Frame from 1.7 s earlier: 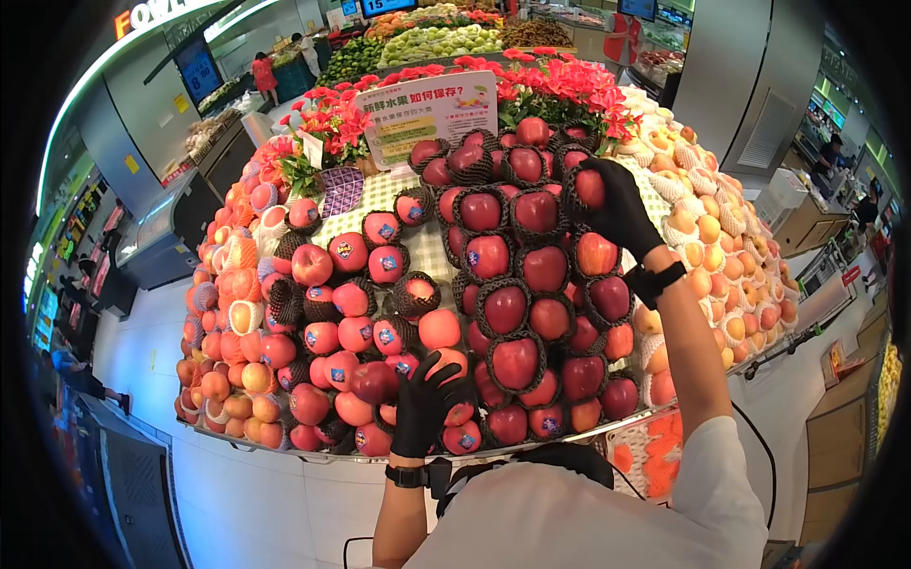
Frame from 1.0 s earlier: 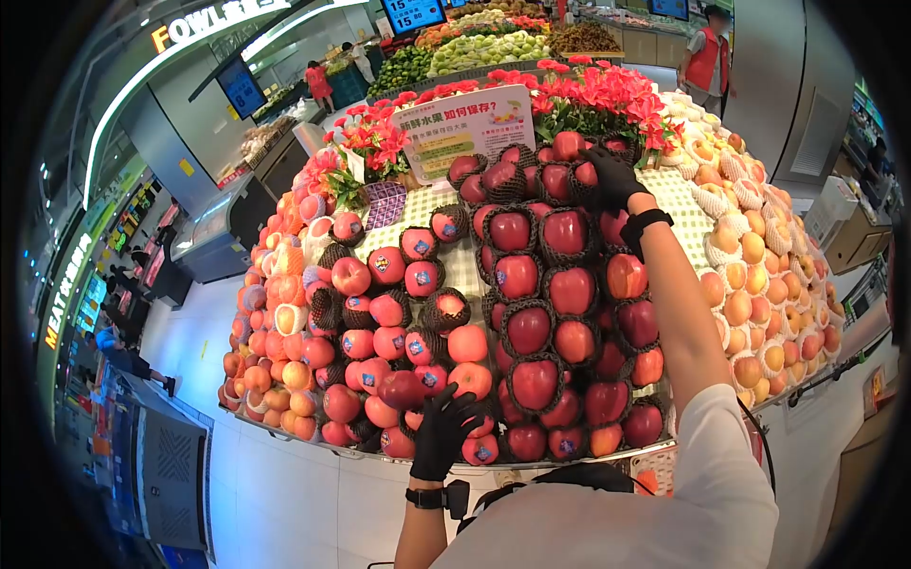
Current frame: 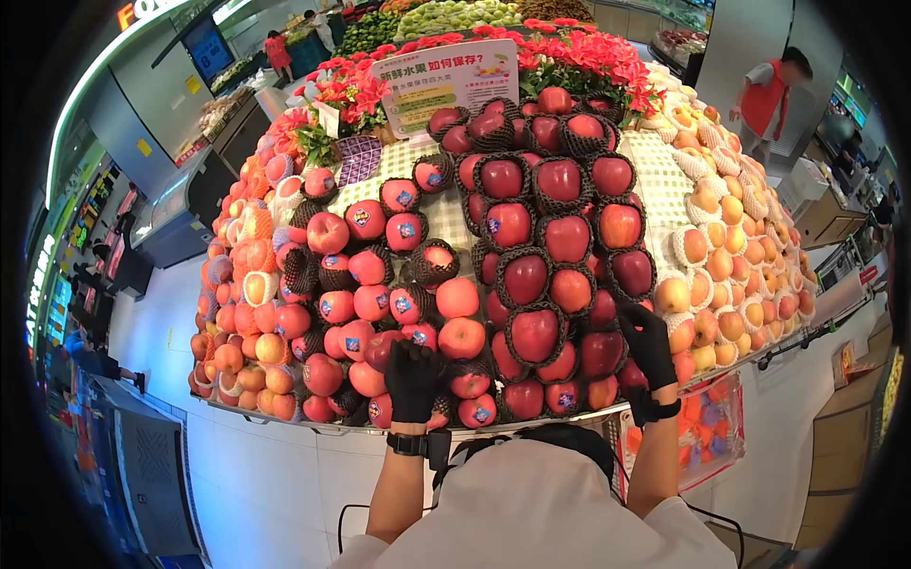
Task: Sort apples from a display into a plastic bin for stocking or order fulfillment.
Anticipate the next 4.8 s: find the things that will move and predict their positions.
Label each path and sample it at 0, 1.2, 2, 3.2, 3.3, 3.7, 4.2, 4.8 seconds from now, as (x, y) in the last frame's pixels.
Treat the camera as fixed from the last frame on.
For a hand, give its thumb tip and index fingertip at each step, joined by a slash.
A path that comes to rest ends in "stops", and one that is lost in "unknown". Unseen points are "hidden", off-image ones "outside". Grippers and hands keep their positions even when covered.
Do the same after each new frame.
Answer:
left hand: (393, 344)/(402, 346) (353, 378)/(361, 386) (354, 366)/(360, 368) (529, 412)/(534, 418) (545, 421)/(548, 428) (582, 474)/(584, 473) (596, 483)/(595, 481) (587, 478)/(584, 479)
right hand: (622, 319)/(621, 307) (579, 347)/(583, 361) (586, 367)/(585, 369) (690, 478)/(686, 475) (691, 489)/(688, 486) (686, 510)/(684, 509) (685, 522)/(683, 518) (677, 550)/(675, 548)

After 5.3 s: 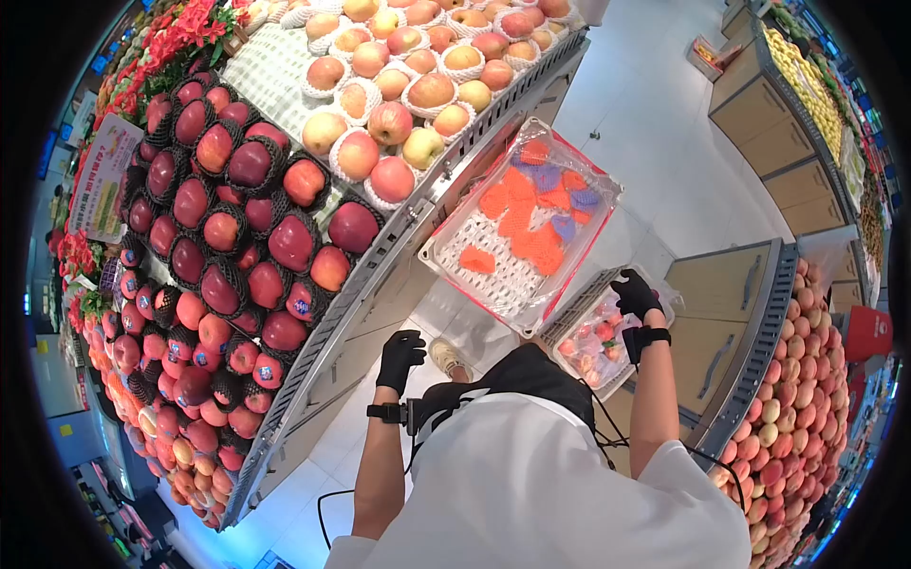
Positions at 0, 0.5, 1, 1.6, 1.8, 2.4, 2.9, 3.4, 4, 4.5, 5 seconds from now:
white plastic crate with red rim: (522, 225) (522, 225) (522, 225) (522, 225) (522, 225) (523, 222) (525, 218) (532, 213) (527, 220) (528, 230) (519, 246)
left hand: (415, 338)/(418, 335) (465, 324)/(467, 326) (462, 346)/(467, 342) (497, 330)/(496, 335) (507, 323)/(504, 334) (514, 319)/(506, 325) (530, 315)/(518, 319) (532, 306)/(518, 313) (528, 315)/(513, 323) (522, 311)/(514, 319) (512, 328)/(481, 310)
right hand: (609, 286)/(618, 274) (624, 229)/(623, 226) (628, 229)/(626, 227) (629, 232)/(626, 237) (614, 224)/(611, 229) (594, 261)/(592, 240) (600, 249)/(599, 238) (605, 244)/(606, 238) (597, 252)/(596, 239) (611, 250)/(605, 249) (637, 284)/(632, 282)

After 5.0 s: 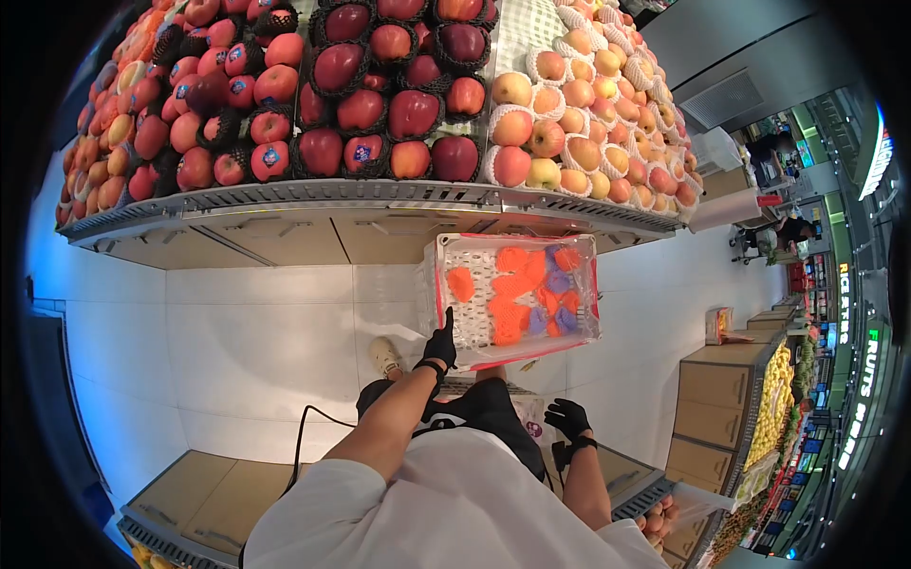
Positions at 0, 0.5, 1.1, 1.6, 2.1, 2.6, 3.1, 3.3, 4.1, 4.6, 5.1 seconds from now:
white plastic crate with red rim: (515, 299) (480, 302) (462, 297) (459, 299) (441, 300) (403, 297) stops
left hand: (449, 346)/(443, 311) (399, 351)/(392, 316) (376, 358)/(370, 337) (377, 368)/(380, 356) (353, 370)/(357, 355) (312, 366)/(315, 351) (314, 372)/(311, 356) (314, 384)/(307, 369) (293, 391)/(289, 377) (281, 371)/(285, 352) (292, 371)/(302, 347)
right hand: (562, 402)/(556, 399) (554, 386)/(548, 384) (557, 344)/(551, 345) (548, 354)/(547, 349) (522, 371)/(526, 353) (490, 380)/(495, 356) (494, 373)/(494, 350) (494, 364)/(495, 350) (506, 342)/(506, 348) (492, 369)/(496, 363) (434, 359)/(430, 360)

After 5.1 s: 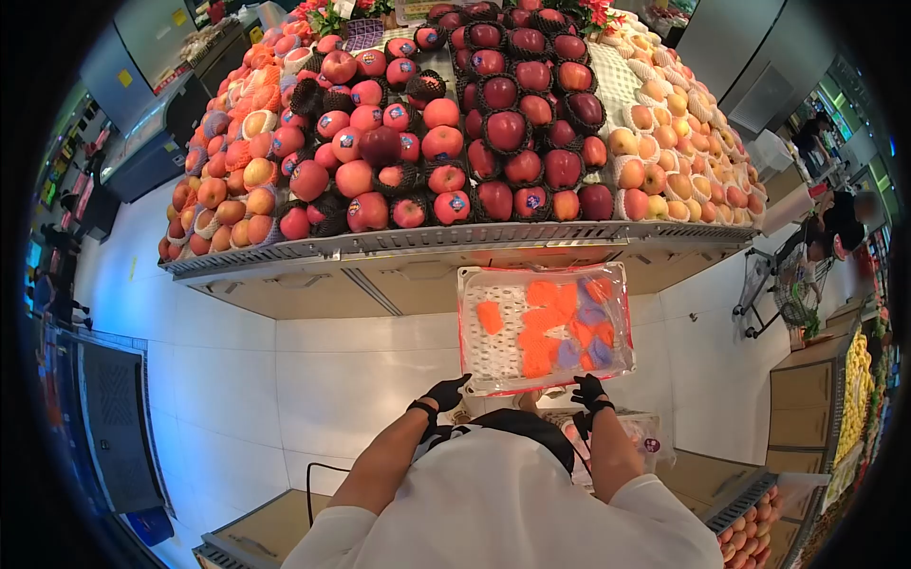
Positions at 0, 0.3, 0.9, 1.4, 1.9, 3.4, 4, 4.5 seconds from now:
left hand: (459, 394)/(469, 372) (459, 393)/(472, 378) (460, 394)/(462, 382) (445, 382)/(449, 372) (391, 396)/(396, 389) (245, 379)/(249, 371) (192, 360)/(201, 371) (200, 301)/(213, 324)
right hand: (582, 374)/(576, 377) (576, 378)/(574, 377) (579, 381)/(577, 381) (572, 390)/(571, 378) (544, 397)/(544, 375) (472, 346)/(468, 347) (403, 321)/(405, 329) (418, 258)/(421, 258)

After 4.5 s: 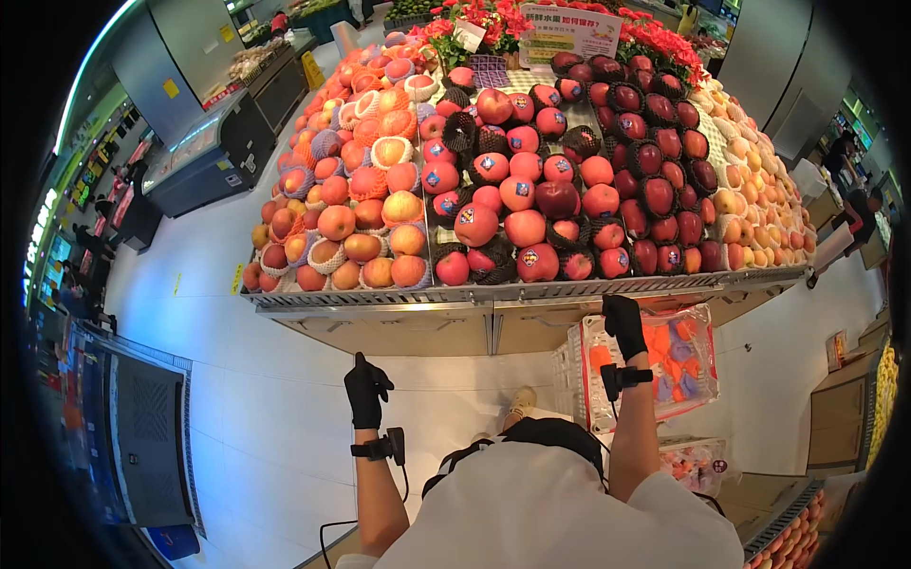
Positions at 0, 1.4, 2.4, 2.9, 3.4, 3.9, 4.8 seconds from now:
empty black foam net: (458, 132) (458, 132) (458, 132) (463, 135) (448, 152) (475, 196) (482, 203)
left hand: (356, 354)/(376, 381) (400, 198)/(402, 204) (416, 166)/(420, 157) (447, 150)/(448, 135) (419, 153)/(419, 149) (435, 195)/(440, 182) (429, 190)/(428, 180)
right hand: (603, 311)/(606, 311) (591, 242)/(591, 240) (530, 186)/(529, 192) (522, 204)/(522, 208) (510, 194)/(508, 194) (478, 176)/(487, 189) (489, 184)/(486, 177)

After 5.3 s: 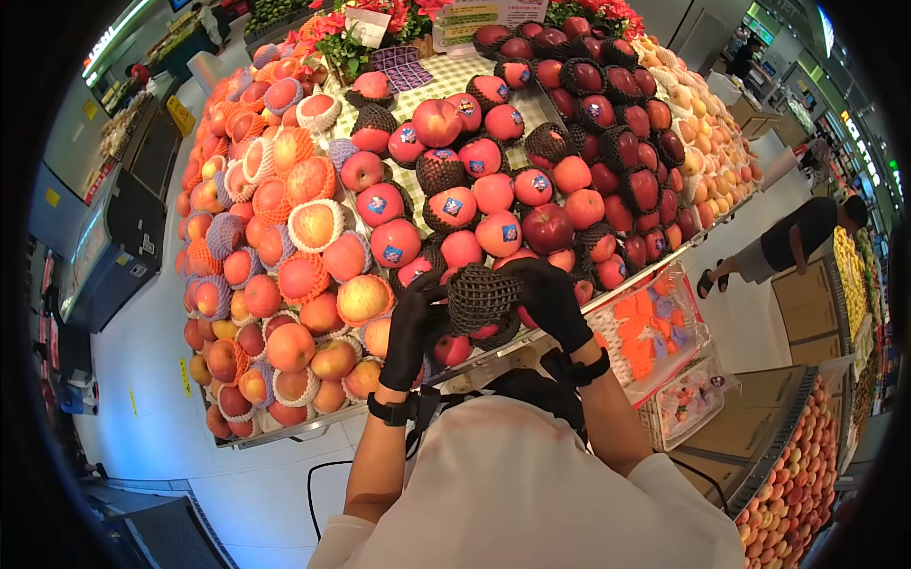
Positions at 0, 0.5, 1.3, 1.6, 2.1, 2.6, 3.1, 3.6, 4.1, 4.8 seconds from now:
empty black foam net: (483, 297) (522, 311) (589, 327) (668, 317) (642, 308) stops
left hand: (432, 296)/(437, 275) (532, 315)/(527, 287) (615, 341)/(610, 323) (630, 343)/(625, 334) (624, 353)/(622, 346) (587, 366)/(579, 390) (535, 376)/(538, 394) (410, 338)/(435, 353) (351, 324)/(369, 348) (366, 310)/(387, 330)
right hand: (512, 292)/(503, 270) (596, 306)/(584, 277) (668, 326)/(662, 324) (708, 322)/(709, 328) (701, 335)/(698, 334) (683, 335)/(678, 331) (662, 319)/(656, 315) (646, 299)/(651, 307) (598, 266)/(597, 262) (538, 255)/(546, 205)

